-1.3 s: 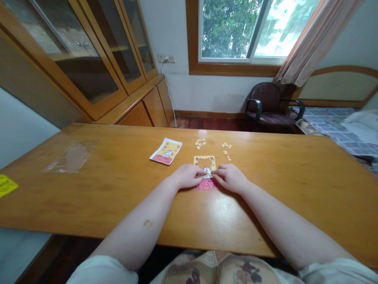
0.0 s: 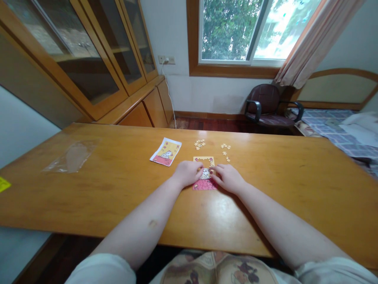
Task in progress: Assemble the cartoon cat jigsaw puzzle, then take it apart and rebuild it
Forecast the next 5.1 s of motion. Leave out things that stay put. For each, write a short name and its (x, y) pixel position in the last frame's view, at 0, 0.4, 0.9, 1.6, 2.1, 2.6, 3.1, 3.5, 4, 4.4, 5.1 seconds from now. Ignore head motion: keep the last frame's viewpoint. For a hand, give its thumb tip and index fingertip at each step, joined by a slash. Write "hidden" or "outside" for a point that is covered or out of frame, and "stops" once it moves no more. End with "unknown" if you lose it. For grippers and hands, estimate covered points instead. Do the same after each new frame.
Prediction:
yellow puzzle piece: (201, 145) (201, 145) (201, 145) (201, 145) (203, 151) (197, 167) (197, 169) (199, 179) stops
left hand: (203, 170)/(202, 170) (196, 149)/(195, 149) (201, 149)/(201, 150) (202, 151)/(200, 150) (202, 153)/(204, 152) (198, 173)/(198, 167) (197, 172)/(197, 171) (195, 182)/(199, 181) (195, 180)/(199, 179) (195, 180)/(199, 177) (195, 179)/(200, 176)
right hand: (211, 175)/(210, 171) (212, 172)/(211, 169) (213, 171)/(211, 169) (213, 171)/(211, 168) (213, 171)/(211, 168) (213, 171)/(211, 169) (213, 174)/(210, 173) (207, 189)/(203, 183) stops

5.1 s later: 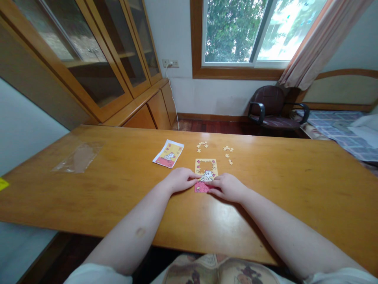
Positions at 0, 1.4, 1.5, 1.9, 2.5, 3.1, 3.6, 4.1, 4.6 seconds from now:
yellow puzzle piece: (207, 145) (207, 145) (207, 145) (207, 146) (214, 151) (214, 167) (214, 172) (211, 177) (211, 175)
left hand: (197, 181)/(202, 178) (197, 168)/(199, 168) (196, 166)/(197, 167) (195, 164)/(196, 165) (195, 164)/(196, 166) (195, 164)/(197, 166) (195, 166)/(198, 167) (208, 187)/(208, 177) (209, 187)/(208, 177)
right hand: (209, 191)/(205, 185) (214, 181)/(208, 177) (215, 172)/(209, 169) (213, 150)/(204, 146) (216, 153)/(213, 153) (213, 171)/(212, 168) (215, 173)/(213, 171) (209, 193)/(212, 178) (206, 187)/(211, 174)

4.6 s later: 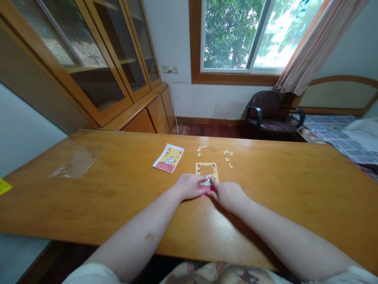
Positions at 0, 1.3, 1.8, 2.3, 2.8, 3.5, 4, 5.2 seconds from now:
yellow puzzle piece: (230, 166) (230, 166) (230, 166) (230, 166) (229, 167) (224, 173) (214, 179) (206, 174)
left hand: (209, 192)/(208, 182) (209, 191)/(208, 181) (208, 190)/(209, 179) (195, 170)/(196, 170) (194, 169)/(196, 170) (195, 169)/(196, 171) (197, 173)/(198, 172) (208, 190)/(204, 184)
right hand: (207, 191)/(212, 179) (208, 186)/(212, 173) (219, 175)/(220, 170) (233, 169)/(230, 170) (232, 169)/(228, 168) (226, 175)/(225, 175) (216, 183)/(215, 181) (204, 187)/(210, 173)

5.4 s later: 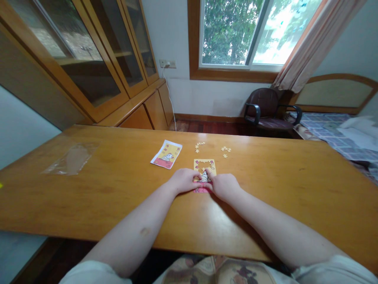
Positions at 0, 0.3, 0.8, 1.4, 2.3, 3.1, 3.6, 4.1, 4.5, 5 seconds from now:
yellow puzzle piece: (199, 144) (199, 144) (199, 144) (199, 144) (199, 144) (197, 143) (200, 145) (210, 175) (212, 176) (204, 181)
left hand: (206, 186)/(201, 180) (205, 185)/(202, 179) (202, 178)/(203, 170) (203, 180)/(202, 170) (197, 172)/(196, 165) (191, 164)/(192, 165) (191, 164)/(193, 165) (191, 164)/(193, 165) (191, 166)/(193, 167) (200, 187)/(203, 187)
right hand: (202, 183)/(208, 169) (202, 183)/(208, 168) (203, 183)/(209, 169) (203, 182)/(208, 170) (218, 162)/(221, 151) (200, 145)/(197, 143) (201, 147)/(200, 146) (210, 176)/(209, 176) (212, 176)/(215, 181) (210, 185)/(209, 182)

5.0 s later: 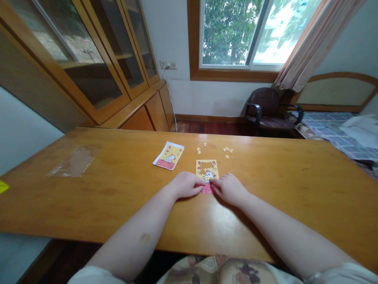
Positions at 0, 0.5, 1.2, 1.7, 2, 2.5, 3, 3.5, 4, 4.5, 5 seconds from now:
yellow puzzle piece: (207, 182) (208, 181) (205, 178) (204, 177) (203, 176) (203, 175) (204, 174) hidden hidden hidden hidden
left hand: (203, 188)/(206, 188) (205, 187)/(209, 184) (204, 184)/(204, 182) (201, 181)/(204, 177) (199, 179)/(203, 176) (198, 178)/(202, 175) (201, 181)/(207, 175) (194, 174)/(198, 173) (196, 175)/(198, 174) (195, 170)/(196, 167) (193, 166)/(194, 166)
right hand: (213, 186)/(211, 183) (212, 185)/(210, 182) (208, 185)/(208, 176) (207, 187)/(207, 180) (206, 187)/(207, 180) (206, 188)/(208, 180) (206, 188)/(207, 181) (209, 182)/(211, 174) (209, 182)/(212, 177) (209, 183)/(212, 177) (213, 172)/(215, 173)

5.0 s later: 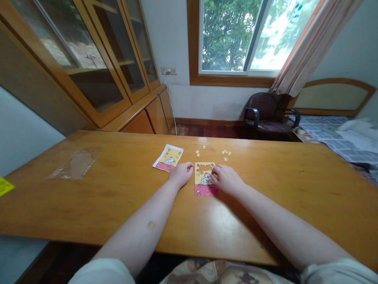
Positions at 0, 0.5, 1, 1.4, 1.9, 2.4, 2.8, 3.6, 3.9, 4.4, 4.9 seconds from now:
yellow puzzle piece: (204, 147) (204, 147) (211, 155) (216, 160) (209, 173) (214, 167) (213, 165) (213, 165) (213, 166) (208, 166) (206, 170)
yellow puzzle piece: (198, 155) (198, 155) (198, 155) (198, 155) (198, 155) (198, 155) (197, 155) (194, 158) (194, 160) (202, 166) hidden
left hand: (192, 168)/(193, 168) (191, 167)/(192, 168) (191, 168)/(193, 169) (191, 168)/(192, 169) (190, 168)/(192, 169) (190, 168)/(192, 168) (198, 164)/(196, 156) (194, 159)/(193, 159) (192, 161)/(192, 161) (200, 168)/(200, 168) (191, 165)/(192, 166)
right hand: (211, 174)/(213, 175) (210, 152)/(203, 149) (215, 156)/(211, 156) (217, 160)/(217, 160) (210, 176)/(209, 176) (216, 168)/(214, 169) (217, 166)/(214, 166) (215, 167)/(213, 168) (215, 167)/(213, 168) (210, 170)/(208, 167) (207, 174)/(206, 171)

